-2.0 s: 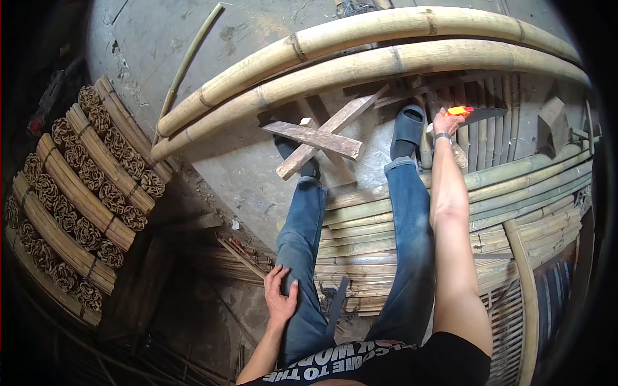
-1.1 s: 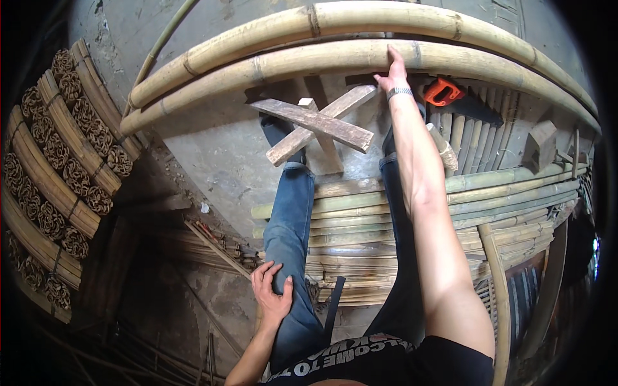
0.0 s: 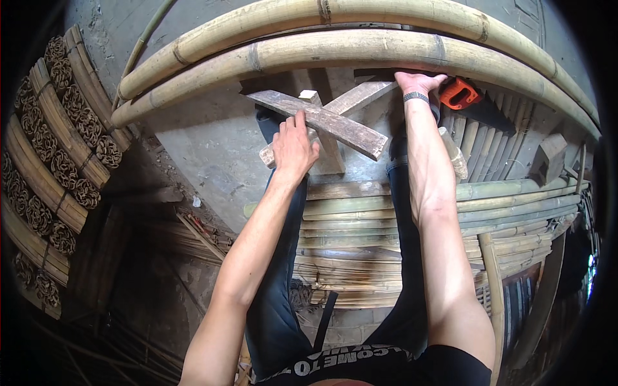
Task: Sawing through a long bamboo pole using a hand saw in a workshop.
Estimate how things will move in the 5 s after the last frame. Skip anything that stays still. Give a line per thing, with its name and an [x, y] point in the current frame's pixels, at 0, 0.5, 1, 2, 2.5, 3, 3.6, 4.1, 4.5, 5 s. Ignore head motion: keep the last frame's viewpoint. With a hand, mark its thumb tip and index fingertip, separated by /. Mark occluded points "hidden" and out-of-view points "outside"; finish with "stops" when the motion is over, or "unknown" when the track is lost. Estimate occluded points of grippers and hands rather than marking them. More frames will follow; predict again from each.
long thick bamboo pole: [406, 48] [406, 53] [430, 81] [456, 135] [473, 145] [435, 94] [417, 49] stops
X-shaped wooden sawhorse: [321, 118] [323, 122] [312, 136] [369, 65] [353, 51] [360, 19] [383, 79] stops
left hand: [316, 141]/[298, 107] [310, 146]/[288, 102] [298, 158]/[266, 126] [320, 169]/[313, 146] [317, 108]/[296, 84] [384, 93]/[356, 60] [305, 93]/[309, 81] [205, 99]/[220, 91] [280, 172]/[259, 147] [215, 206]/[208, 180]
right hand: [451, 70]/[427, 44] [429, 60]/[408, 36] [476, 94]/[445, 48] [485, 111]/[471, 86] [514, 125]/[506, 102] [395, 108]/[408, 92] [461, 113]/[439, 92] [445, 120]/[433, 113] [396, 162]/[396, 154] [399, 236]/[395, 240]

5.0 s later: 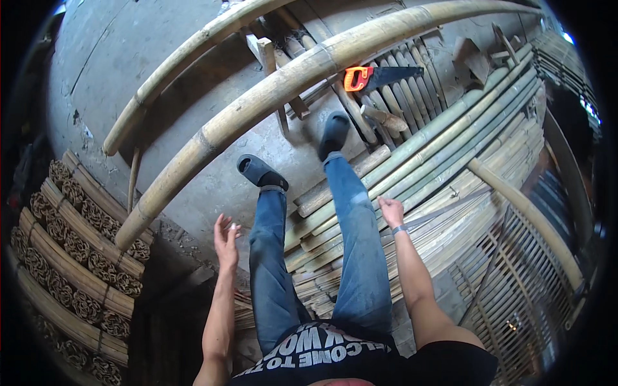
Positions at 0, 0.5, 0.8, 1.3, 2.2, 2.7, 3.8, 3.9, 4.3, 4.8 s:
thin bamboo measuring stick: [328, 85] [328, 85] [328, 85] [328, 85] [328, 85] [328, 85] [328, 85] [328, 85] [328, 85] [356, 70]
short pale bamboo log: [333, 186] [333, 186] [333, 186] [333, 186] [351, 174] [328, 190] hidden hidden hidden hidden
left hand: [233, 224]/[223, 212] [226, 257]/[217, 248] [232, 243]/[222, 231] [241, 252]/[231, 238] [226, 228]/[214, 213] [211, 219]/[197, 205] [216, 231]/[215, 224] [216, 232]/[215, 224] [214, 232]/[213, 226] [218, 223]/[208, 223]
right hand: [378, 195]/[379, 202] [351, 203]/[353, 203] [374, 191]/[373, 192] [362, 189]/[357, 195] [383, 148]/[397, 144] [354, 175]/[362, 172] [363, 80]/[377, 74] [370, 88]/[384, 83] [367, 91]/[378, 88] [320, 76]/[343, 75]

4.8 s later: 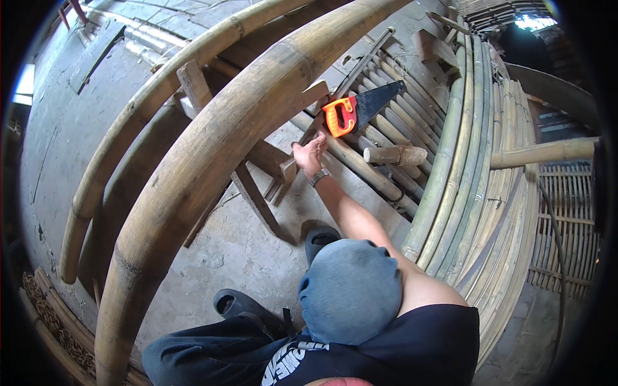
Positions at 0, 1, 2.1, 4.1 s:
long thick bamboo pole: [266, 92] [266, 92] [266, 92] [243, 104]
thin bamboo measuring stick: [333, 99] [430, 89] [105, 333] [112, 288]
left hand: outside outside [98, 366]/[98, 361] [123, 285]/[105, 258]
right hand: [292, 140]/[320, 127] [394, 109]/[396, 101] [137, 287]/[113, 283] [321, 115]/[340, 106]

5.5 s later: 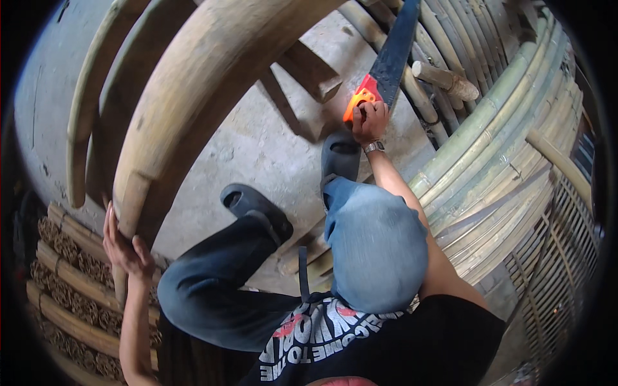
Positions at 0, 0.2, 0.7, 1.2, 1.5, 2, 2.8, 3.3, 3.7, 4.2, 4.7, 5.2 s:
hand saw with orange handle: [384, 72] [384, 74] [385, 73] [374, 83] [392, 113] [431, 205] [292, 329] [322, 282] [320, 285] [320, 281] [286, 317] [262, 349]
long thick bamboo pole: [246, 24] [253, 32] [229, 56] [197, 97] [219, 93] [191, 89] [177, 150] [177, 150] [177, 150] [183, 152] [170, 146] outside
thin bamboo measuring stick: [126, 227] [122, 238] [121, 234] [118, 261] [119, 256] [114, 231] [117, 260] [116, 264] [115, 254] [117, 259] [116, 242] [122, 227]
left hand: [135, 234]/[109, 207] [139, 229]/[114, 202] [134, 220]/[109, 197] [133, 204]/[110, 187] [140, 195]/[117, 177] [146, 165]/[124, 148] [125, 232]/[89, 227] [119, 259]/[103, 261] [123, 259]/[108, 263] [123, 264]/[111, 263] [122, 264]/[110, 265] [145, 191]/[124, 183]
right hand: [354, 104]/[359, 107] [348, 107]/[358, 108] [347, 101]/[360, 102] [346, 92]/[358, 91] [371, 132]/[381, 126] [424, 191]/[436, 177] [357, 252]/[358, 249] [373, 217]/[376, 204] [375, 221]/[379, 208] [374, 227]/[377, 215] [352, 243]/[350, 239] [326, 260]/[325, 256]

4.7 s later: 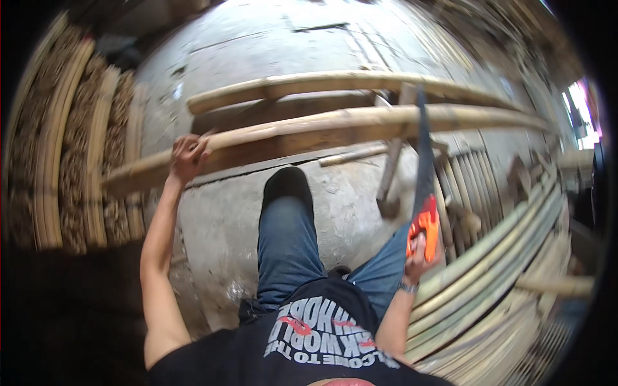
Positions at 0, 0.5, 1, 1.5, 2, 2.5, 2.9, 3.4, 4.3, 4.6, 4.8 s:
hand saw with orange handle: [424, 183] [403, 177] [400, 177] [406, 185] [405, 189] [406, 172] [400, 154] [404, 154] [400, 173] [399, 178] [399, 191]
long thick bamboo pole: [406, 121] [421, 123] [419, 123] [418, 125] [414, 124] [418, 123] [415, 127] [416, 126] [414, 126] stops
thin bamboo measuring stick: [241, 135] [289, 129] [278, 129] [276, 130] [276, 129] [279, 128] [279, 131] [282, 129] [270, 133] [275, 129] [279, 128]
left hand: [210, 150]/[207, 136] [331, 135]/[338, 118] [347, 125]/[353, 115] [352, 126]/[346, 113] [350, 146]/[351, 106] [352, 144]/[350, 108] [353, 147]/[352, 110] [355, 146]/[354, 111] [349, 150]/[350, 113] stops
right hand: [423, 233]/[421, 233] [411, 230]/[408, 232] [409, 231]/[408, 236] [418, 237]/[417, 242] [412, 241]/[410, 236] [415, 225]/[417, 229] [402, 200]/[403, 198] [411, 205]/[411, 201] [408, 220]/[408, 219] [407, 227]/[409, 222] [408, 242]/[409, 238]

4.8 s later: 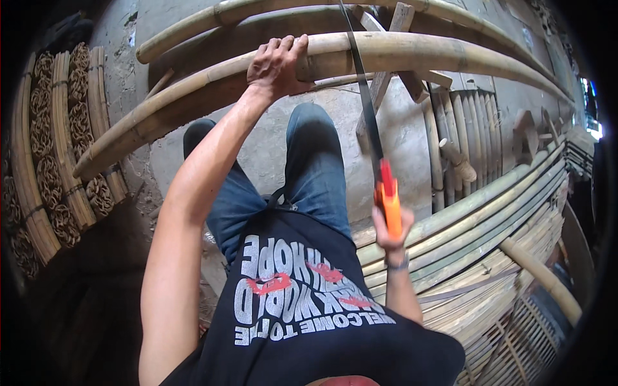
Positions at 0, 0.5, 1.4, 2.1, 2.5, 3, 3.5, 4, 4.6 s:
hand saw with orange handle: [374, 140] [375, 143] [381, 160] [377, 119] [379, 162] [378, 165] [378, 163] [368, 93] [364, 86]
right hand: [378, 204]/[380, 199] [375, 201]/[377, 199] [378, 213]/[384, 194] [377, 178]/[378, 165] [375, 221]/[379, 201] [373, 219]/[373, 214] [373, 226]/[385, 198] [367, 149]/[368, 147] [364, 148]/[367, 148]

